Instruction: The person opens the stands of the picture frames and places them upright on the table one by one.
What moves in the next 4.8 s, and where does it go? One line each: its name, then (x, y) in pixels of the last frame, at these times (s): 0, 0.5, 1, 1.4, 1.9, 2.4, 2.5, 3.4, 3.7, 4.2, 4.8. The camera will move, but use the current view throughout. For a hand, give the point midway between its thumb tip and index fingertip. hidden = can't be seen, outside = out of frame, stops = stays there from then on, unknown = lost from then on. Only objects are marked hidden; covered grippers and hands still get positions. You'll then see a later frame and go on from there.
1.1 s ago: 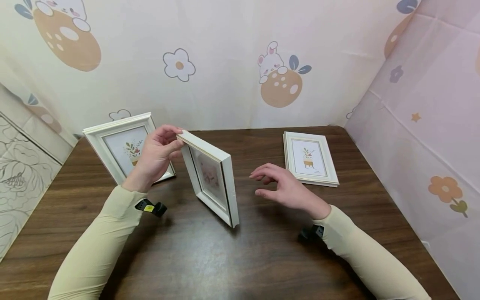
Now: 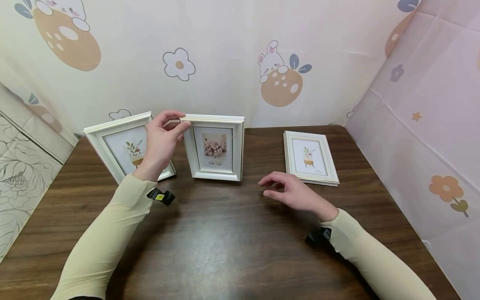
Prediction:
left hand: (194, 118) (198, 115) (198, 114) (198, 113) (197, 113) (194, 113) (194, 115) (195, 138) (199, 149) (204, 164) (211, 181)
right hand: (269, 190) (267, 195) (268, 198) (267, 198) (267, 197) (270, 194) (271, 193) (286, 171) (292, 165) (305, 151) (324, 135)

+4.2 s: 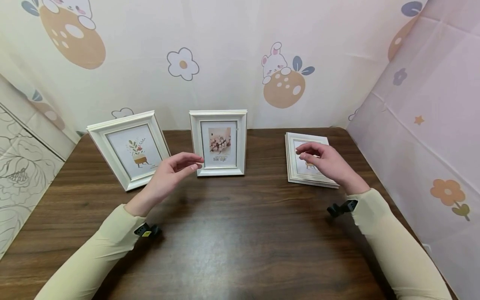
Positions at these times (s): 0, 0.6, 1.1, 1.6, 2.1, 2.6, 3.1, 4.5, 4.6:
left hand: (207, 163) (213, 181) (215, 193) (218, 205) (223, 211) (224, 213) (223, 211) (204, 194) (203, 193)
right hand: (307, 153) (326, 137) (336, 131) (338, 133) (333, 136) (332, 139) (333, 136) (342, 125) (342, 124)

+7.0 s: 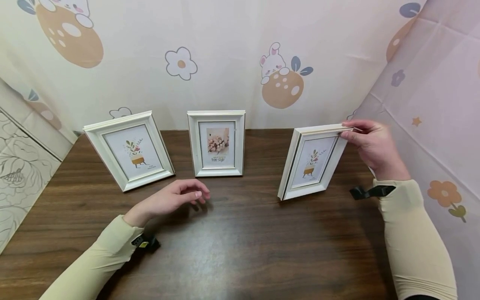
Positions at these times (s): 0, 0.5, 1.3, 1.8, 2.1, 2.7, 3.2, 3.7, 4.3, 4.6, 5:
white picture frame with potted plant print: (313, 162) (307, 171) (302, 186) (302, 193) (304, 195) (300, 195) (295, 192) (294, 189) (292, 188) (293, 188) (296, 190)
left hand: (212, 196) (209, 199) (204, 185) (219, 185) (232, 194) (256, 214) (271, 225) (273, 225) (273, 222) (270, 219) (267, 215)
right hand: (351, 128) (343, 133) (333, 142) (329, 145) (328, 146) (323, 145) (323, 145) (326, 145) stops

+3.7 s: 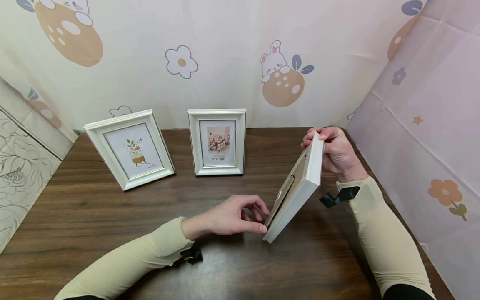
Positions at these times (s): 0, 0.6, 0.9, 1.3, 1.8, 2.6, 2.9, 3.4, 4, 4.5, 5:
white picture frame with potted plant print: (295, 187) (293, 187) (294, 187) (297, 189) (303, 193) (308, 190) (310, 187) (310, 177) (312, 160) (311, 147) (308, 148)
left hand: (274, 224) (273, 221) (271, 218) (268, 214) (264, 209) (256, 212) (247, 214) (229, 206) (214, 198) (206, 187) (205, 186)
right hand: (327, 144) (327, 144) (328, 145) (330, 146) (330, 149) (338, 146) (343, 144) (348, 140) (355, 127) (356, 121) (351, 123)

